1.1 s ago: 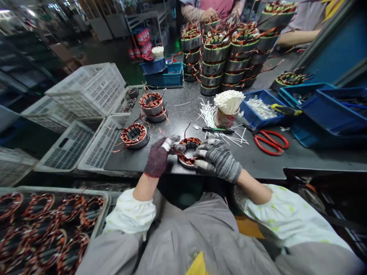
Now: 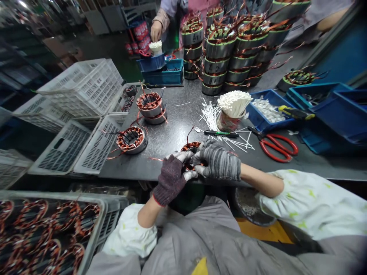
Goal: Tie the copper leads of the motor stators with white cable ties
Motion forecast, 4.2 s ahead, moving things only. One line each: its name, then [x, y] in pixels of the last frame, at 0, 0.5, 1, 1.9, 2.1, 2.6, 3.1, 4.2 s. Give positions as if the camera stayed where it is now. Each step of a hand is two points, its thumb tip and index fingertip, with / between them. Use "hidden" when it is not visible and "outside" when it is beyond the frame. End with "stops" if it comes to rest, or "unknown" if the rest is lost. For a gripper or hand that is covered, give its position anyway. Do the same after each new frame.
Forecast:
copper-wound motor stator: [193, 156] [194, 151] [194, 155] [193, 154] [193, 155] [194, 155] [193, 155] [201, 162]
white cable tie: hidden hidden hidden [209, 177] [209, 179] [202, 164] [206, 168] hidden
left hand: [194, 170]/[191, 153] [195, 168]/[197, 158] [196, 167]/[199, 161] [196, 169]/[199, 160] [197, 169]/[197, 160] [199, 162]/[201, 158] [200, 169]/[204, 164] [204, 180]/[207, 174]
right hand: [196, 168]/[198, 169] [206, 166]/[195, 164] [230, 115]/[230, 114] [226, 197]/[218, 198] [225, 198]/[216, 197] [207, 168]/[208, 168] [201, 168]/[200, 166] [220, 159]/[212, 160]

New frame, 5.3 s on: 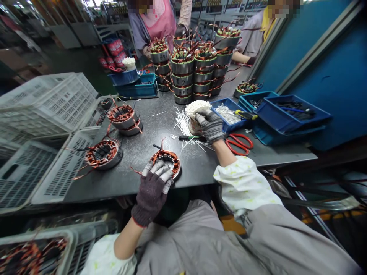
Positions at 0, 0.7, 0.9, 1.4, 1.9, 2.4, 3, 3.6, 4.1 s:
white cable tie: hidden [177, 183] [168, 168] [173, 173] [176, 170] [183, 174] [178, 155] [161, 131] [161, 131]
left hand: [169, 179]/[173, 172] [168, 175]/[170, 172] [167, 172]/[166, 165] [171, 174]/[174, 167] [173, 172]/[173, 168] [173, 169]/[170, 170] [157, 175]/[163, 174] [167, 181]/[169, 174] [166, 174]/[168, 167]
right hand: [194, 112]/[195, 113] [190, 196]/[188, 202] [179, 181]/[177, 181] [175, 172]/[177, 173] [184, 162]/[182, 166] [165, 165]/[167, 163] [166, 168]/[166, 171] [194, 125]/[194, 126] [204, 140]/[205, 140]

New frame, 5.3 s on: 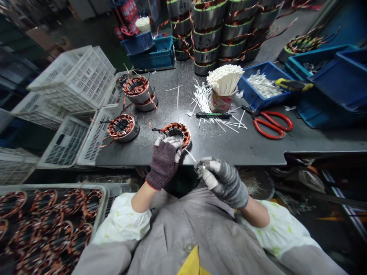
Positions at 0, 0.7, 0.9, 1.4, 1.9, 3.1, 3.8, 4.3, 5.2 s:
red-handled scissors: [267, 122] [267, 122] [267, 122] [267, 122] [267, 122] [267, 122] [264, 122] [214, 148] [211, 154]
white cable tie: [191, 156] [181, 149] [185, 152] [184, 147] [187, 147] hidden hidden hidden hidden
left hand: [179, 150]/[182, 145] [178, 150]/[181, 142] [179, 149]/[179, 136] [180, 145]/[179, 139] [180, 151]/[183, 144] [187, 158]/[187, 155] [179, 147]/[180, 147] [180, 147]/[179, 148] [170, 146]/[177, 145]
right hand: [202, 168]/[195, 169] [188, 156]/[181, 156] [190, 161]/[182, 161] [189, 150]/[190, 150] [185, 147]/[183, 146] [185, 141]/[185, 145] [261, 125]/[264, 124] [205, 153]/[210, 140] [206, 164]/[210, 149]

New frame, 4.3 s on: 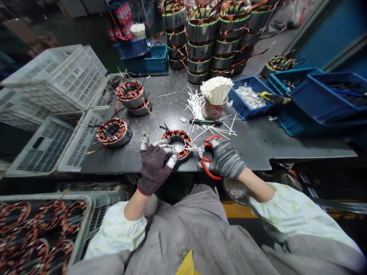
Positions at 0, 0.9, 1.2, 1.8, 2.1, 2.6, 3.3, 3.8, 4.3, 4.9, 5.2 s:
copper-wound motor stator: [177, 145] [175, 146] [175, 146] [144, 130] [140, 125] stops
copper-wound motor stator: [131, 94] [131, 94] [131, 94] [131, 94] [131, 95] [173, 135] [179, 144] [180, 142] [180, 141] [180, 143] [179, 146]
red-handled scissors: [208, 155] [204, 161] [207, 158] [253, 130] stops
left hand: [175, 155]/[174, 155] [165, 153]/[171, 152] [163, 153]/[169, 149] [150, 125]/[147, 114] [141, 101]/[132, 97] [184, 144]/[173, 141] [173, 153]/[180, 144] [180, 179]/[186, 177] [177, 155]/[181, 147] [183, 156]/[187, 149] [186, 157]/[188, 148]
right hand: [199, 160]/[204, 146] [201, 171]/[204, 156] [201, 163]/[210, 156] [229, 139]/[227, 135] [205, 152]/[205, 149] [206, 151]/[205, 149] [198, 147]/[194, 140] [190, 153]/[185, 142] [180, 156]/[179, 153] [221, 85]/[216, 91] [222, 118]/[219, 118]

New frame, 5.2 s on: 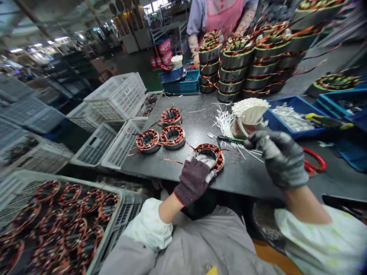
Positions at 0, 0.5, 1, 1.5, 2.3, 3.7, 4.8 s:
white cable tie: [232, 139] [224, 175] [220, 166] [221, 164] [224, 174] hidden hidden
left hand: [214, 171]/[216, 161] [214, 169]/[216, 162] [215, 165]/[220, 160] [218, 170]/[221, 162] [216, 173]/[217, 170] [210, 176]/[219, 171] [209, 163]/[202, 148]
right hand: [259, 137]/[254, 136] [241, 199]/[231, 198] [224, 168]/[224, 170] [222, 167]/[221, 169] [228, 170]/[223, 176] [243, 107]/[241, 108] [225, 180]/[216, 177]

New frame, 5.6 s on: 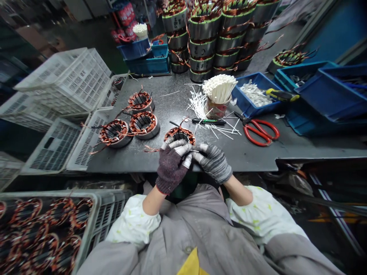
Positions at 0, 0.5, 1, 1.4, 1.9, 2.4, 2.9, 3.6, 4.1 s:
white cable tie: [193, 151] [204, 154] [204, 122] [203, 138] [177, 112] stops
white cable tie: hidden hidden hidden hidden hidden [196, 148] [187, 160] [195, 172] [194, 169]
left hand: [188, 155]/[192, 148] [188, 153]/[188, 147] [185, 157]/[185, 150] [168, 157]/[175, 152] [179, 161]/[184, 154] [182, 160]/[186, 152] [182, 160]/[183, 154] [181, 159]/[180, 148] [179, 155]/[168, 139]
right hand: [193, 152]/[189, 151] [226, 131]/[214, 129] [189, 142]/[183, 141] [182, 147]/[178, 150] [212, 101]/[214, 98] [212, 179]/[204, 179] [197, 172]/[189, 172] [187, 160]/[187, 162] [185, 166]/[185, 160]

